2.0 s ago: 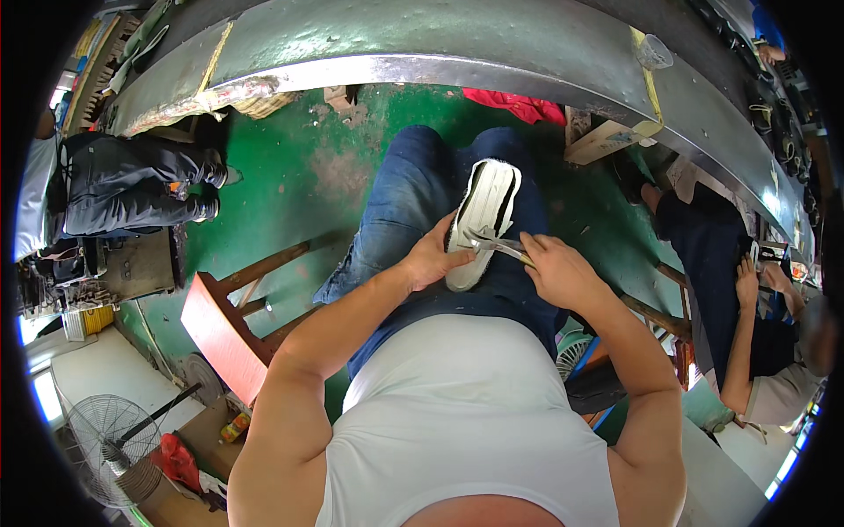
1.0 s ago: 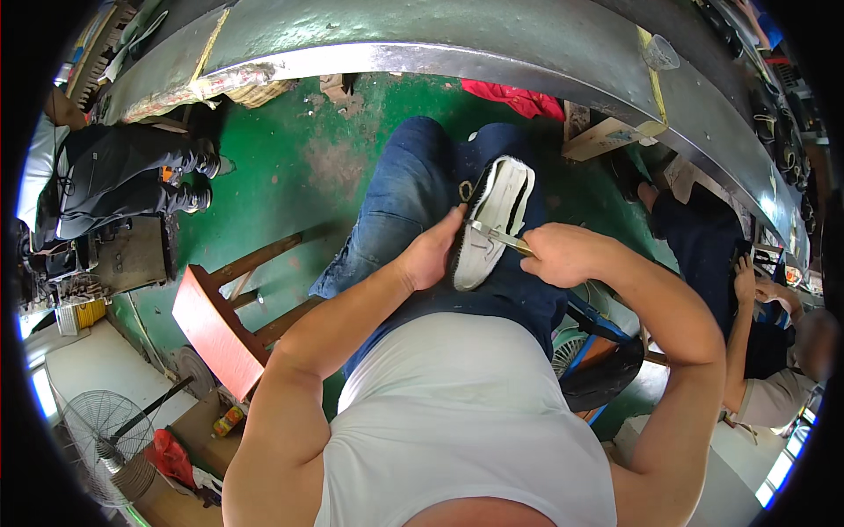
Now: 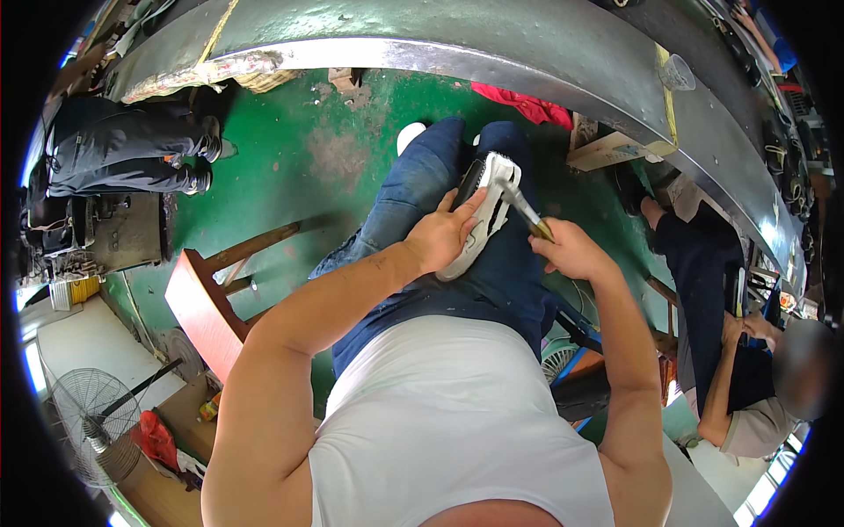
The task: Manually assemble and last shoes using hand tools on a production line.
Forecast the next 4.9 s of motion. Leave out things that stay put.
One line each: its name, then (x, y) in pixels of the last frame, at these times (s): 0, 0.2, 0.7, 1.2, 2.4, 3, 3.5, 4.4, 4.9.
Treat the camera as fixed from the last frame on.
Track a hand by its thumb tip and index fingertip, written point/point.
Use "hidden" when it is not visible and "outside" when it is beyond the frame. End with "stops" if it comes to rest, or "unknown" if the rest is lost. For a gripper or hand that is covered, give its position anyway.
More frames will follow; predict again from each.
metal lasting pliers: (521, 206) (507, 193) (502, 226) (553, 239) (516, 234) (514, 225) (496, 232) (519, 193) (505, 255)
black shoe with white insole: (480, 215) (481, 215) (481, 216) (488, 178) (490, 227) (483, 231) (482, 223) (486, 232) (484, 224)
left hand: (472, 221)/(482, 189) (473, 230)/(482, 196) (467, 253)/(450, 200) (507, 138)/(488, 115) (481, 221)/(466, 228) (462, 197)/(471, 200) (477, 197)/(478, 189) (501, 214)/(479, 196) (501, 210)/(478, 195)
right hand: (529, 240)/(534, 244) (513, 209)/(525, 214) (508, 252)/(514, 258) (535, 267)/(532, 256) (528, 274)/(535, 272) (534, 256)/(548, 262) (496, 257)/(506, 263) (520, 220)/(532, 229) (522, 280)/(527, 264)

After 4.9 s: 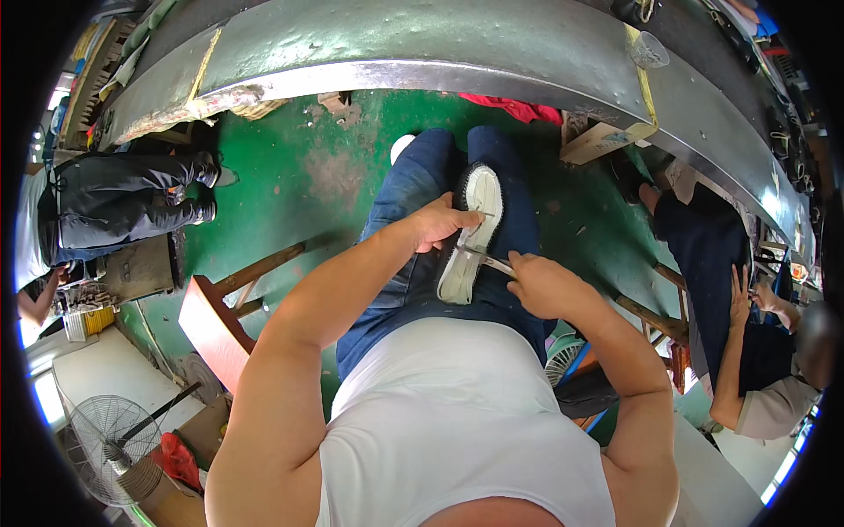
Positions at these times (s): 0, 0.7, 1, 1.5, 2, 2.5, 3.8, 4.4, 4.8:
metal lasting pliers: (491, 262) (494, 269) (493, 289) (518, 253) (531, 250) (496, 282) stops
black shoe with white insole: (471, 235) (482, 244) (482, 241) (482, 244) (462, 225) (442, 144) (484, 150) outside (645, 12)
left hand: (484, 220)/(464, 207) (478, 255)/(463, 212) (483, 253)/(459, 205) (478, 276)/(450, 222) (445, 253)/(445, 208) (395, 129)/(452, 133) (441, 152)/(469, 141) (425, 142)/(440, 131) (426, 0)/outside
right hand: (510, 286)/(515, 269) (513, 300)/(522, 295) (516, 313)/(526, 306) (526, 299)/(534, 299) (523, 281)/(524, 291) (507, 287)/(515, 270) (495, 232)/(506, 175) (569, 13)/(584, 5) (603, 31)/(623, 16)

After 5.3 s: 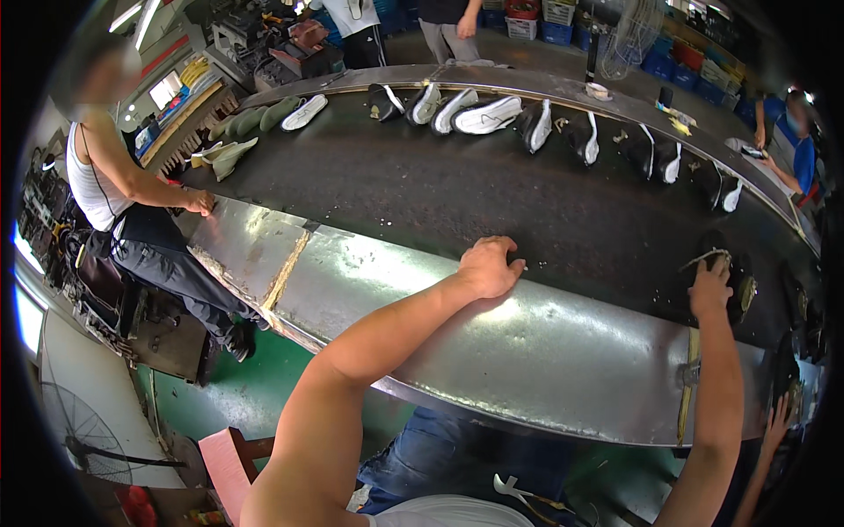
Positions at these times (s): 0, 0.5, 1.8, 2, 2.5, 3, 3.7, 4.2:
metal lasting pliers: (521, 494) (521, 494) (521, 494) (521, 494) (522, 494) (564, 475) (574, 466) (546, 430)
black shoe with white insole: (712, 258) (723, 278) stops
black shoe with white insole: (584, 138) (584, 138) (460, 303) (440, 349) (453, 329) (473, 507) (490, 497) (473, 514)
black shoe with white insole: (537, 126) (537, 126) (423, 242) (398, 272) (400, 265) stops
left hand: (523, 261)/(511, 245) (544, 161)/(532, 151) (416, 301)/(400, 296) (408, 369)/(387, 328) (463, 333)/(415, 283) (453, 513)/(450, 468) (532, 471)/(535, 439) (490, 487)/(510, 454)
right hand: (695, 295)/(705, 268) (632, 295)/(637, 285) (621, 282)/(627, 274) (615, 316)/(623, 301) outside/(529, 522) (543, 513)/(546, 509) (549, 511)/(550, 504) (513, 496)/(521, 475)

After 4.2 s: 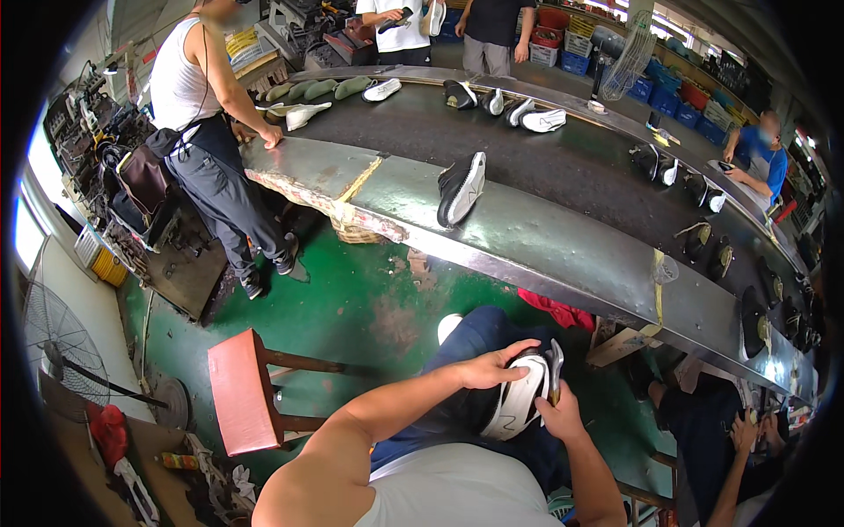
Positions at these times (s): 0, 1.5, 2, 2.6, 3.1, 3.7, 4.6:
metal lasting pliers: (555, 373) (538, 401) (533, 396) (531, 387) (536, 394) (553, 376) (556, 388)
left hand: (528, 372)/(542, 344) (537, 362)/(545, 348) (527, 363)/(534, 349) (518, 363)/(527, 349) (534, 359)/(537, 351) (535, 383)/(544, 355) (501, 410)/(515, 376)
right hand: (540, 401)/(547, 381) (543, 422)/(535, 418) (535, 410)/(536, 410) (533, 408)/(539, 400) (538, 426)/(547, 418) (553, 400)/(553, 408) (535, 413)/(537, 400)

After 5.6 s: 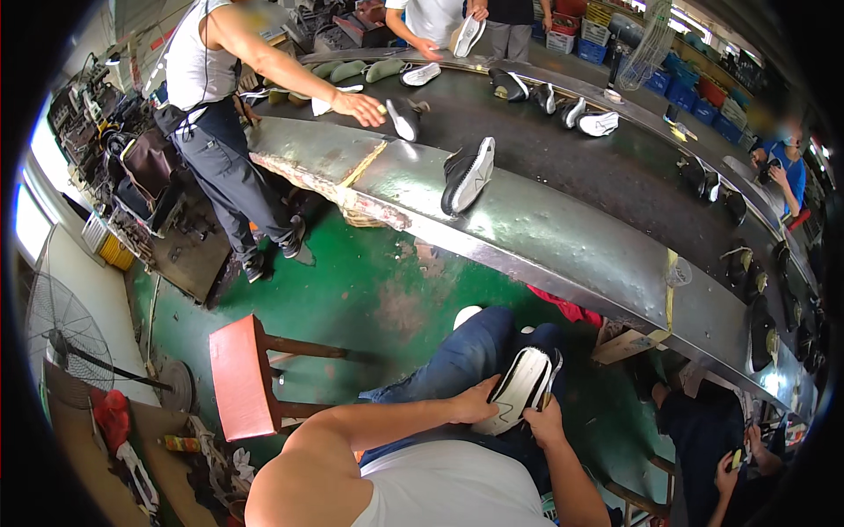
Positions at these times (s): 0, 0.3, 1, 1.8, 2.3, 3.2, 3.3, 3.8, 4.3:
metal lasting pliers: (550, 379) (552, 380) (561, 397) (528, 419) (542, 392) (550, 398) (560, 379) (530, 406) (567, 416)
black shoe with white insole: (517, 390) (518, 390) (519, 397) (521, 399) (524, 390) (522, 393) (524, 392) (520, 397) (530, 374)
left hand: (495, 406)/(499, 373) (500, 411)/(497, 381) (501, 417)/(496, 381) (500, 385)/(503, 390) (504, 384)/(500, 372) (511, 401)/(527, 378) (515, 400)/(530, 376) (495, 423)/(496, 383) (555, 357)/(547, 334)
right hand: (526, 410)/(529, 393) (527, 410)/(529, 394) (541, 418)/(542, 412) (538, 439)/(547, 433) (551, 417)/(558, 391) (560, 418)/(564, 416) (555, 405)/(559, 410) (535, 422)/(538, 427) (550, 440)/(553, 430)

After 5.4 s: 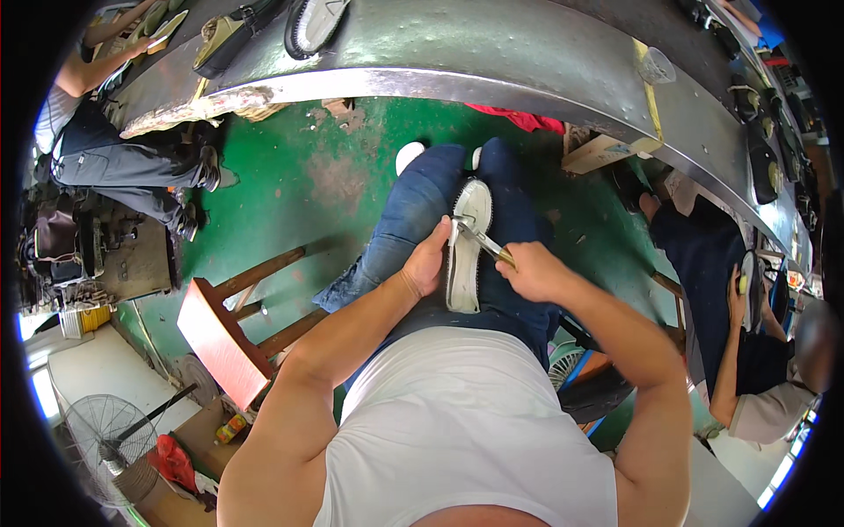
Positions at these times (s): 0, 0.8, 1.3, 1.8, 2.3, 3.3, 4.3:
metal lasting pliers: (484, 242) (517, 237) (506, 233) (478, 263) (499, 279) (489, 317) (525, 264)
black shoe with white insole: (467, 245) (476, 243) (470, 246) (473, 247) (475, 248) (474, 245) (449, 136)
left hand: (448, 216)/(475, 225) (481, 213)/(481, 212) (480, 223)/(477, 221) (482, 224)/(480, 224) (478, 247)/(470, 222) (475, 264)/(451, 221) (421, 163)/(419, 122)
right hand: (500, 266)/(510, 266) (528, 259)/(522, 272) (513, 260)/(523, 270) (516, 279)/(512, 256) (513, 301)/(520, 296) (519, 327)/(522, 320) (523, 283)/(524, 288)

